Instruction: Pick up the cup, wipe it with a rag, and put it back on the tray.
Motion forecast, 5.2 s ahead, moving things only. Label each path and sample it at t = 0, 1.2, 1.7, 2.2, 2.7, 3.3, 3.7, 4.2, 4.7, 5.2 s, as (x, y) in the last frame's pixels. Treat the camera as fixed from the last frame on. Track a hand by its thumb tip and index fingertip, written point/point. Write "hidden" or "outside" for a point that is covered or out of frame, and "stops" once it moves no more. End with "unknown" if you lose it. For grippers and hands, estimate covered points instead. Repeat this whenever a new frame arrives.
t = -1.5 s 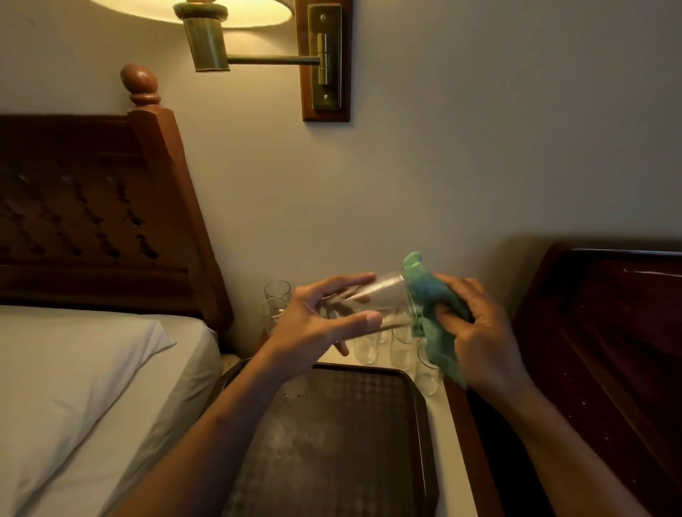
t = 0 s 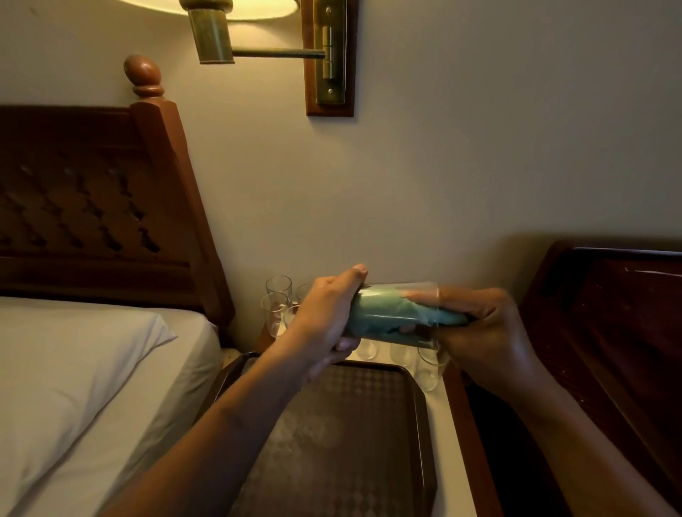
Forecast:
green cleaning rag: (396, 316) (406, 315) (420, 308) (399, 323) (451, 271) (442, 322) (428, 320) (451, 303) (442, 304) (444, 306)
clear drinking glass: (392, 314) (396, 314) (404, 308) (394, 323) (366, 295) (390, 310) (409, 332) (430, 311) (423, 312) (425, 314)
left hand: (363, 268)/(377, 307) (363, 275)/(380, 287) (379, 295)/(386, 281) (365, 282)/(377, 310) (359, 292)/(345, 283) (396, 313)/(373, 307) (394, 309)/(435, 334) (394, 322)/(433, 335) (411, 340)/(418, 321) (417, 340)/(419, 320)
right hand: (412, 329)/(402, 299) (419, 316)/(398, 305) (437, 285)/(413, 303) (406, 342)/(397, 310) (476, 272)/(461, 267) (476, 272)/(437, 291) (451, 257)/(449, 310) (484, 243)/(475, 303) (477, 245)/(466, 299) (471, 246)/(467, 299)

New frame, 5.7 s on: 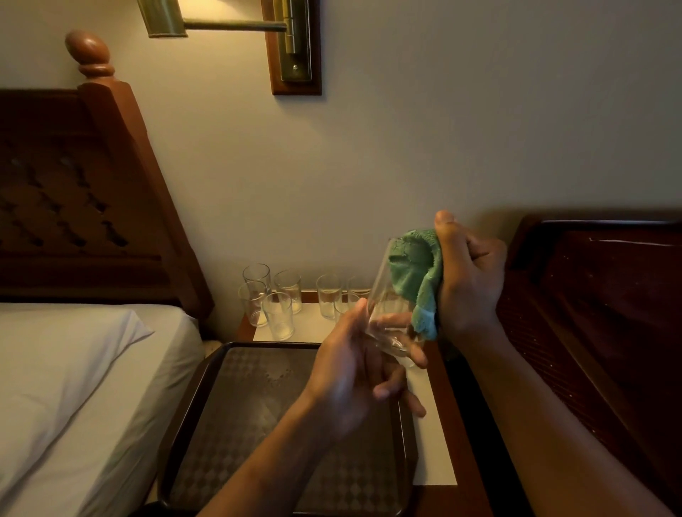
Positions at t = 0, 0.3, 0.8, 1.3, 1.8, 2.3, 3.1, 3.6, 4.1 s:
green cleaning rag: (418, 277) (406, 273) (411, 291) (404, 289) (384, 299) (388, 314) (399, 307) (389, 323) (376, 319)
clear drinking glass: (400, 298) (393, 300) (388, 290) (378, 279) (363, 285) (364, 284) (360, 275) (352, 281) (331, 296)
left hand: (366, 304)/(424, 327) (387, 300)/(394, 299) (368, 286)/(388, 278) (393, 272)/(377, 249) (382, 255)/(386, 254) (344, 247)/(348, 224) (365, 260)/(353, 236) (372, 280)/(325, 241) (350, 300)/(319, 263)
right hand: (441, 216)/(435, 268) (395, 230)/(407, 257) (435, 253)/(397, 258) (418, 253)/(379, 257) (381, 286)/(398, 239) (403, 280)/(378, 274) (418, 265)/(378, 271) (408, 281)/(373, 284) (393, 283)/(364, 292)

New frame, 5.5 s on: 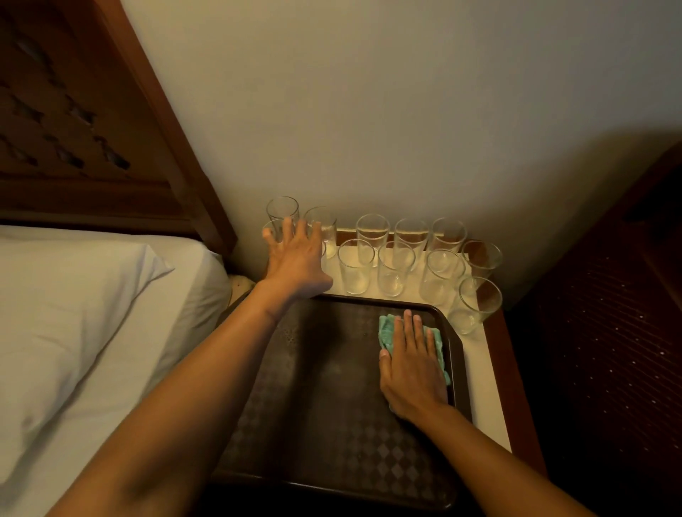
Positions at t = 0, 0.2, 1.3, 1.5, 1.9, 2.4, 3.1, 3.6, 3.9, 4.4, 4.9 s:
green cleaning rag: (411, 345) (413, 346) (561, 275) (522, 304) (556, 286) (564, 266) (569, 270) (598, 274) (514, 296) (496, 291) (507, 269)
clear drinking glass: (311, 264) (312, 265) (641, 404) hidden hidden hidden hidden hidden hidden (516, 416) hidden
left hand: (325, 278)/(319, 224) (321, 280)/(321, 234) (501, 247)/(502, 229) (470, 194)/(494, 194) (483, 215)/(494, 203) (550, 234)/(499, 194) (455, 222)/(501, 213) (484, 243)/(521, 226) (514, 211)/(454, 176) (424, 322)/(425, 243) (440, 288)/(425, 228)
right hand: (384, 346)/(403, 313) (385, 346)/(403, 313) (612, 217)/(598, 138) (552, 279)/(591, 165) (630, 238)/(598, 151) (651, 206)/(594, 137) (635, 209)/(578, 154) (672, 204)/(597, 182) (502, 278)/(500, 192) (500, 283)/(520, 230) (540, 302)/(520, 229)

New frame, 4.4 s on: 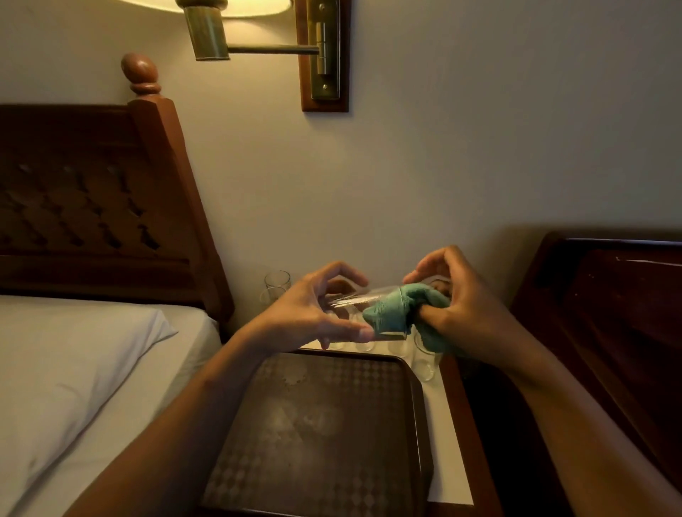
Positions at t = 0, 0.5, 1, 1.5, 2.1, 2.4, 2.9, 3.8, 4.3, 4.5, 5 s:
green cleaning rag: (409, 312) (403, 292) (390, 304) (377, 301) (385, 303) (387, 310) (409, 286) (421, 286) (448, 270) (445, 271) (453, 268)
clear drinking glass: (369, 312) (363, 293) (381, 304) (375, 299) (383, 302) (388, 308) (370, 296) (391, 299) (423, 290) (420, 292) (427, 287)
left hand: (366, 328)/(367, 284) (368, 301)/(364, 274) (368, 263)/(383, 275) (351, 250)/(372, 294) (355, 259)/(372, 284) (354, 268)/(373, 295) (372, 307)/(352, 280) (355, 283)/(377, 296) (412, 311)/(415, 287) (419, 318)/(416, 294) (413, 313)/(418, 299)
right hand: (413, 309)/(415, 275) (418, 307)/(410, 272) (410, 297)/(397, 301) (398, 300)/(400, 288) (408, 300)/(407, 298) (406, 313)/(400, 300) (437, 281)/(430, 279) (452, 255)/(424, 278) (470, 230)/(452, 270) (465, 229)/(449, 273) (477, 226)/(466, 271)

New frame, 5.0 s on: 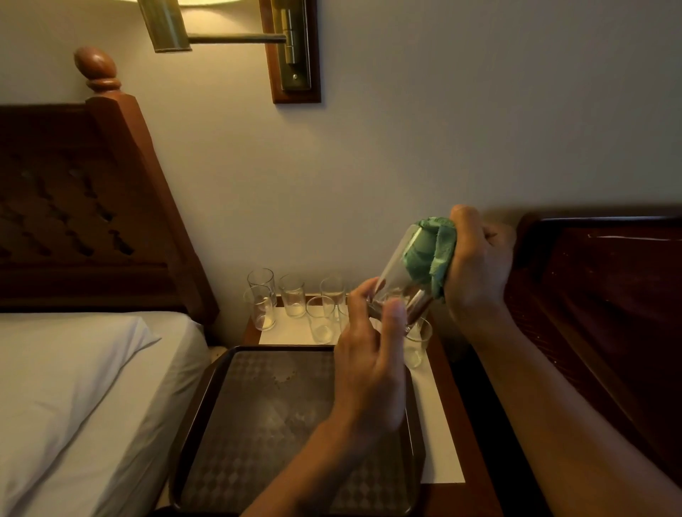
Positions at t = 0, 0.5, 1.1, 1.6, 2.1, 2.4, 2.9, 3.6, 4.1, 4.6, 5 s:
green cleaning rag: (430, 254) (431, 260) (415, 266) (385, 294) (392, 287) (403, 270) (392, 280) (397, 284) (387, 296) (403, 318) (387, 283)
clear drinking glass: (406, 275) (409, 286) (401, 309) (354, 290) (358, 276) (368, 276) (362, 278) (369, 270) (349, 264) (375, 275) (354, 289)
left hand: (393, 302)/(399, 288) (368, 286)/(415, 308) (373, 297)/(407, 298) (364, 261)/(354, 249) (367, 242)/(347, 226) (391, 239)/(354, 218) (367, 241)/(359, 239) (357, 241)/(368, 232) (344, 227)/(345, 229) (390, 276)/(353, 235) (344, 278)/(340, 282)
right hand: (452, 211)/(444, 256) (450, 208)/(442, 257) (405, 222)/(403, 248) (384, 293)/(365, 284) (382, 297)/(383, 258) (394, 276)/(393, 238) (392, 273)/(375, 256) (396, 276)/(376, 264) (384, 294)/(371, 274) (420, 274)/(380, 272) (394, 278)/(387, 265)

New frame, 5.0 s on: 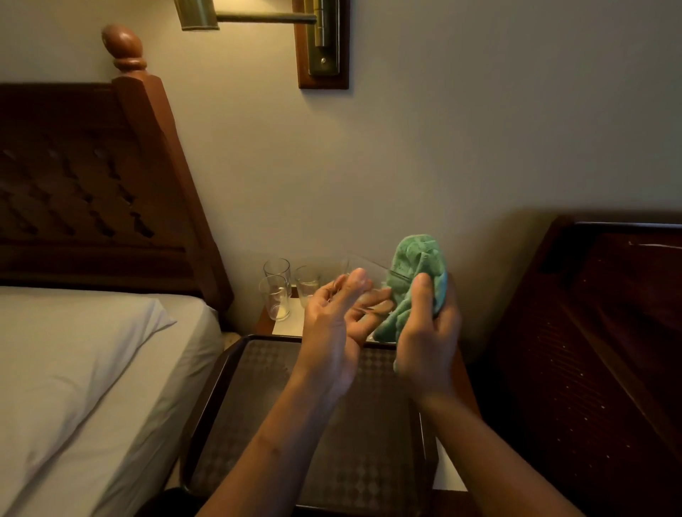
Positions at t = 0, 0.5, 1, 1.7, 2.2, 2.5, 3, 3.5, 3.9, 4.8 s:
green cleaning rag: (412, 282) (371, 333) (376, 365) (377, 363) (377, 363) (379, 359) (408, 275) (412, 286) (425, 271) (431, 268)
clear drinking glass: (377, 287) (297, 300) (302, 312) stops
clear drinking glass: (308, 287) (308, 287) (308, 287) (308, 287) (309, 284) (310, 254) (375, 291) (385, 282) (392, 289) (403, 274)
left hand: (367, 275)/(362, 278) (315, 299)/(286, 277) (316, 314)/(292, 292) (314, 280)/(300, 260) (319, 284)/(303, 267) (322, 252)/(300, 228) (375, 264)/(356, 251) (379, 256)/(393, 254) (400, 266)/(398, 257) (410, 256)/(409, 244)
right hand: (421, 277)/(413, 263) (374, 351)/(376, 321) (348, 377)/(365, 346) (352, 373)/(367, 344) (354, 374)/(367, 344) (373, 372)/(368, 346) (410, 283)/(416, 252) (396, 300)/(431, 242) (425, 267)/(429, 226) (441, 259)/(416, 236)

